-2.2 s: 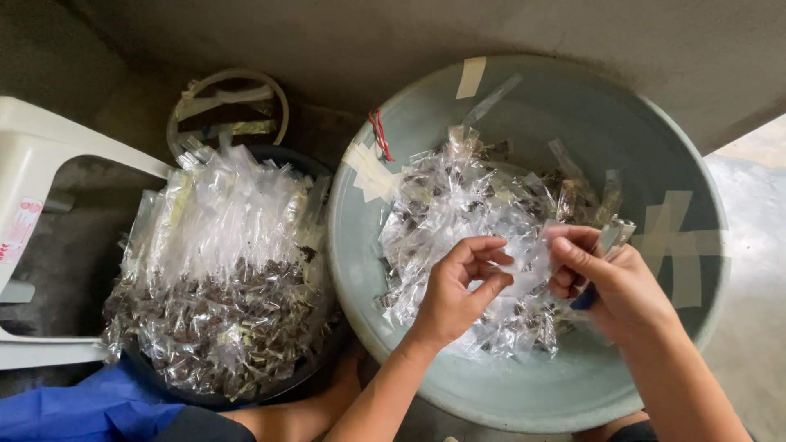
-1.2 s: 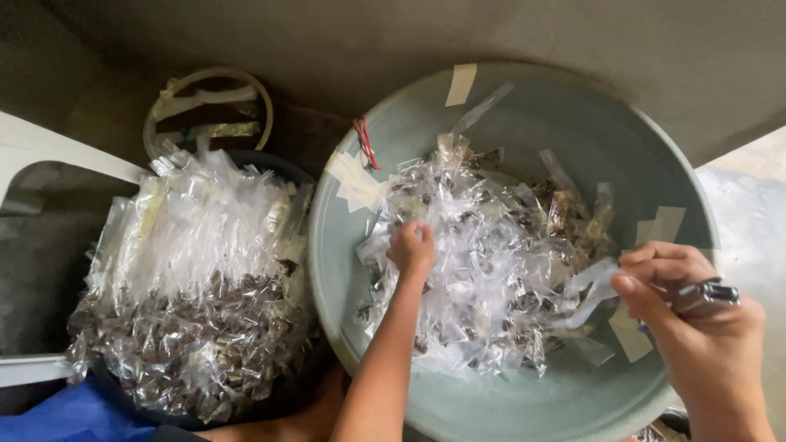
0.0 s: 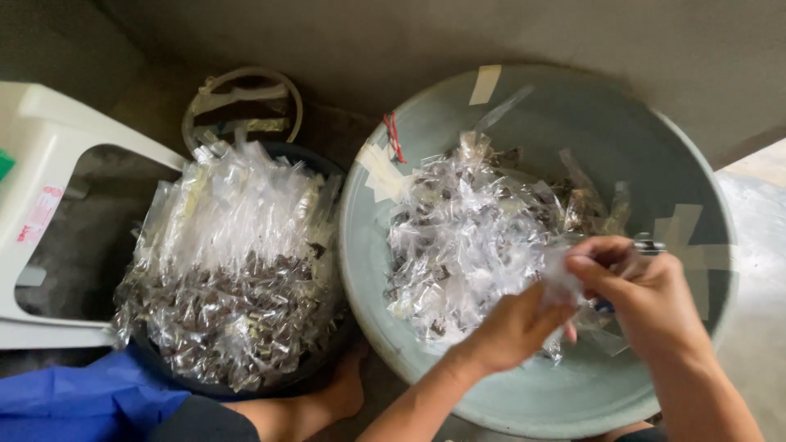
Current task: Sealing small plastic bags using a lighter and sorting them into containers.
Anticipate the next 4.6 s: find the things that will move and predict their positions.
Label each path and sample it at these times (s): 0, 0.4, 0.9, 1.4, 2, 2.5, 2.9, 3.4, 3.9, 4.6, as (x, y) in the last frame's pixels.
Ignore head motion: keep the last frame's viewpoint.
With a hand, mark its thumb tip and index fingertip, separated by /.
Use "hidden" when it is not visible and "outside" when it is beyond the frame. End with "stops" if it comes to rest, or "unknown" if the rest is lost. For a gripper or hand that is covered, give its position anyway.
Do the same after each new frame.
small blue and metal stapler: (636, 258) (691, 306) (651, 253) (628, 264) (589, 258) (624, 231) (535, 334) (630, 265) (681, 257) (624, 254)
bunch of small clear plastic bags: (559, 282) (605, 275) (560, 275) (556, 284) (542, 262) (516, 297) (190, 242) hidden hidden hidden
bunch of small clear plastic bags: hidden hidden hidden hidden hidden hidden hidden (572, 263) (582, 226) (544, 250)
left hand: (566, 310)/(567, 306) (452, 267)/(460, 251) (487, 236)/(492, 228) (580, 301)/(588, 248) (533, 271)/(531, 299) (468, 329)/(474, 333) (222, 258)/(186, 249) (480, 269)/(492, 263) (506, 204)/(513, 198) (521, 230)/(535, 235)
right hand: (581, 269)/(576, 266) (671, 275)/(674, 272) (594, 259)/(593, 256) (577, 270)/(578, 278) (585, 215)/(550, 230) (617, 198)/(607, 220) (522, 349)/(533, 357) (590, 276)/(589, 270) (630, 264)/(620, 227) (575, 250)/(563, 259)

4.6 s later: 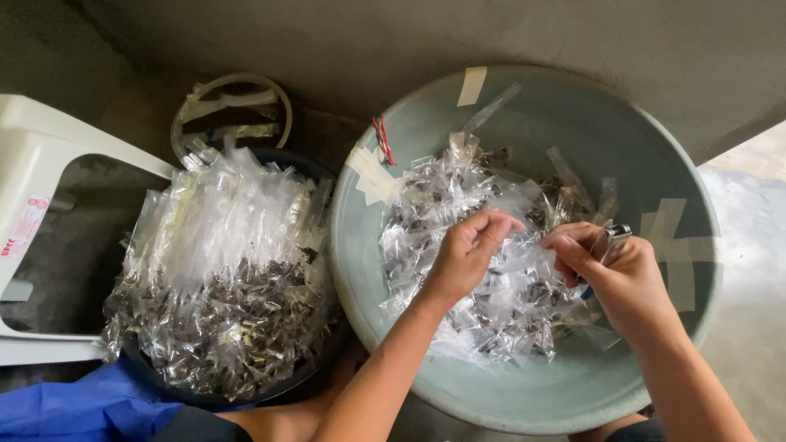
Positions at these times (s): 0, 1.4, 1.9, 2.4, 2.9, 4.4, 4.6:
small blue and metal stapler: (608, 247) (701, 241) (734, 256) (629, 238) (627, 242) (610, 220) (660, 225)
bunch of small clear plastic bags: (531, 246) (590, 285) (625, 237) (563, 239) (546, 251) (543, 295) (327, 290)
left hand: (507, 227)/(521, 231) (543, 326)/(548, 339) (484, 234)/(477, 229) (555, 241)/(549, 233) (522, 224)/(522, 207) (534, 325)/(532, 337) (349, 294)/(369, 286)
right hand: (560, 245)/(549, 254) (635, 246)/(636, 236) (667, 246)/(673, 238) (586, 240)/(582, 225) (574, 248)/(573, 245) (595, 193)/(588, 217) (667, 187)/(657, 207)

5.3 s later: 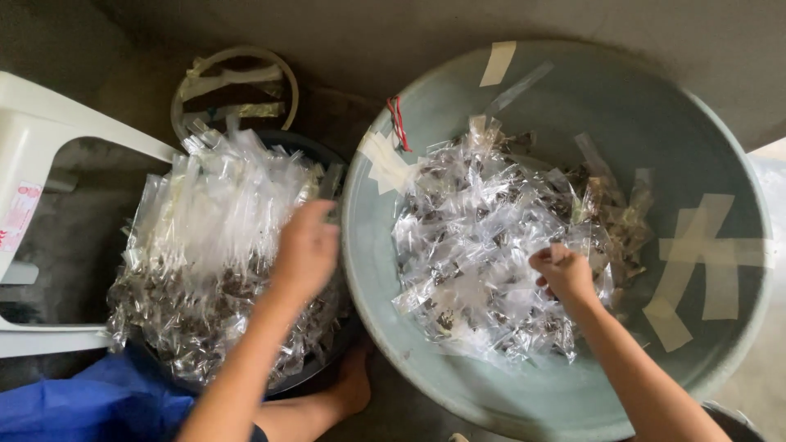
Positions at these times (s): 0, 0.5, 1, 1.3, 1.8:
small blue and metal stapler: (559, 255) (689, 238) outside outside outside
bunch of small clear plastic bags: (531, 252) (620, 237) (657, 270) (688, 314) (681, 296)
left hand: (328, 232)/(327, 207) (472, 267)/(445, 252) (447, 257)/(444, 251) (442, 250)/(442, 243) (499, 247)/(490, 241)
right hand: (534, 257)/(540, 260) (647, 241)/(642, 237) (737, 271)/(745, 266) (743, 288)/(756, 264) (730, 291)/(734, 281)

